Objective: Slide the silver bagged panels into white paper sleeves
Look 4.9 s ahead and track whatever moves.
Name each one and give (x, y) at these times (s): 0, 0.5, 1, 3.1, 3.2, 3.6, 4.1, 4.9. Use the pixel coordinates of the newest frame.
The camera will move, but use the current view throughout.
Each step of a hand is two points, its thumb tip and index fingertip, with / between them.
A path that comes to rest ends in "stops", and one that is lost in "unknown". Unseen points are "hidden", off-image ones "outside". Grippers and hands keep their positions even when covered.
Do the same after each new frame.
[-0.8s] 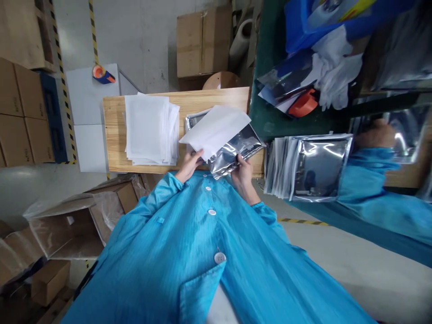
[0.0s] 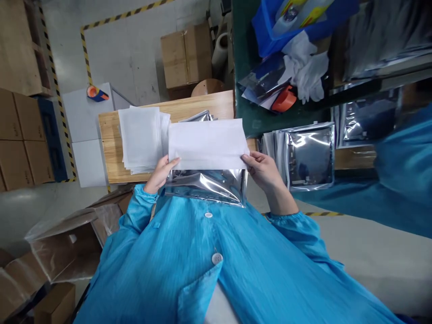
silver bagged panel: (207, 178) (208, 179) (210, 169) (211, 179) (211, 179) (213, 181) (212, 184) (214, 184)
white paper sleeve: (208, 144) (213, 141) (203, 134) (211, 147) (212, 145) (214, 141) (213, 148) (216, 154)
left hand: (183, 158)/(181, 156) (185, 159)/(183, 156) (182, 155)/(179, 154) (184, 161)/(180, 158) (183, 162)/(180, 159) (185, 163)/(180, 161) (182, 165)/(179, 167) (188, 162)/(186, 159)
right hand: (240, 157)/(239, 155) (248, 156)/(248, 152) (234, 164)/(238, 168) unknown

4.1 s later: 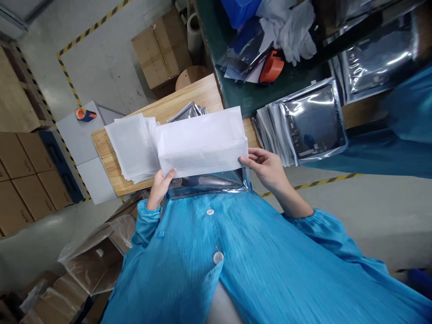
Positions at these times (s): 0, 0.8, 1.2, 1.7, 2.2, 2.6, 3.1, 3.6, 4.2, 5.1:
white paper sleeve: (202, 143) (207, 148) (205, 146) (206, 147) (206, 139) (206, 139) (207, 138) (206, 143) (213, 173) (204, 151)
left hand: (175, 168)/(175, 169) (180, 164)/(179, 160) (174, 160)/(178, 159) (176, 162)/(180, 162) (177, 160)/(178, 159) (180, 163)/(179, 160) (181, 164)/(179, 161) (179, 169)/(180, 170) (187, 199)/(188, 198) (182, 176)/(181, 172)
right hand: (240, 159)/(240, 153) (244, 134)/(247, 146) (239, 145)/(236, 149) (240, 148)/(237, 150) (244, 141)/(242, 136) (242, 147)/(243, 139) (247, 140)/(250, 135) (243, 154)/(245, 148) (249, 182)/(251, 175) (238, 157)/(240, 152)

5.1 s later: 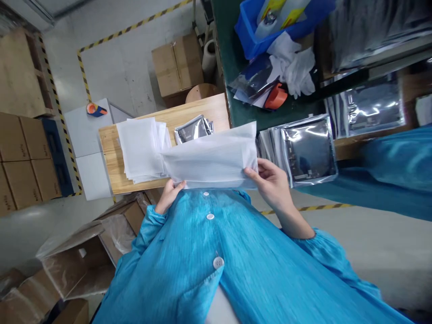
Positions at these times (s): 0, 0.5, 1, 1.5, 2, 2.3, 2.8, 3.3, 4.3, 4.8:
white paper sleeve: (211, 159) (210, 178) (135, 140) (135, 152) stops
silver bagged panel: (193, 131) (193, 131) (193, 131) (180, 152) (177, 153) (184, 158) (192, 170) (219, 174) (200, 166) (205, 162)
white paper sleeve: hidden hidden hidden (180, 154) (187, 147) (193, 146) (195, 142) (190, 144) (188, 147) (191, 142)
left hand: (186, 181)/(184, 178) (187, 203)/(183, 197) (149, 165)/(145, 165) (178, 170)/(179, 174) (188, 152)/(190, 157) (197, 152)/(194, 155) (202, 152)/(194, 153) (202, 152)/(203, 155) (200, 171)/(200, 173) (201, 169)/(202, 172)
right hand: (244, 170)/(245, 165) (237, 195)/(238, 188) (217, 137)/(219, 135) (210, 150)/(216, 149) (218, 157)/(225, 155) (229, 160)/(234, 158) (243, 164)/(246, 162) (258, 166)/(264, 160) (227, 149)/(228, 145) (231, 155)/(234, 151)

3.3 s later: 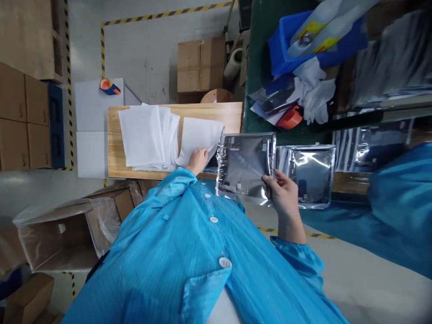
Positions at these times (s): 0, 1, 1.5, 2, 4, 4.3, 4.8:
silver bagged panel: (246, 167) (223, 153) (227, 155) (222, 153) (229, 158) (225, 158) (223, 150)
left hand: (208, 152)/(210, 155) (202, 170)/(200, 173) (203, 169)/(203, 172) (198, 158)/(202, 162) (202, 165)/(193, 170) (207, 151)/(203, 148) (200, 162)/(200, 160)
right hand: (262, 177)/(269, 172) (233, 154)/(235, 151) (236, 161)/(239, 159) (233, 161)/(238, 157) (241, 169)/(242, 167) (236, 167)/(236, 166) unknown

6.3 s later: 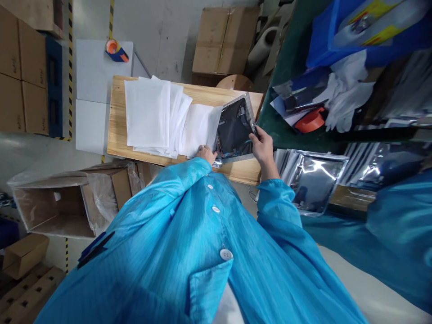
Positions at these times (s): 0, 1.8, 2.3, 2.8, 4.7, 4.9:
silver bagged panel: (234, 129) (235, 137) (246, 140) (209, 177) (222, 183) (223, 185)
white paper sleeve: (199, 131) (206, 133) (219, 123) (222, 139) (242, 147) (245, 151)
left hand: (216, 152)/(208, 150) (222, 165)/(215, 168) (217, 147)/(212, 139) (198, 151)/(193, 146) (203, 148)/(196, 154) (207, 152)/(201, 154)
right hand: (248, 133)/(249, 126) (237, 145)/(231, 141) (235, 156)/(237, 152) (269, 157)/(254, 157) (285, 171)/(278, 171) (290, 172)/(284, 172)

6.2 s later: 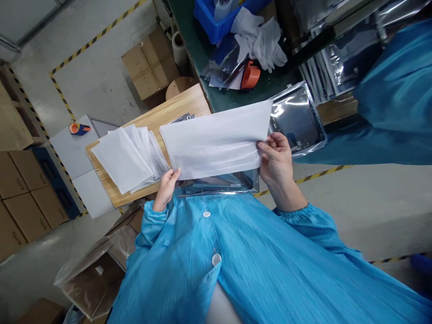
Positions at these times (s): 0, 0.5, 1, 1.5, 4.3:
white paper sleeve: (215, 141) (214, 142) (210, 152) (210, 173) (137, 159)
left hand: (181, 169)/(180, 176) (180, 169)/(182, 172) (177, 174)/(178, 180) (188, 202)/(187, 201) (100, 153)/(110, 152)
right hand: (257, 145)/(269, 135) (257, 148)/(257, 138) (245, 159)/(245, 153) (240, 181)/(242, 172) (143, 138)/(148, 136)

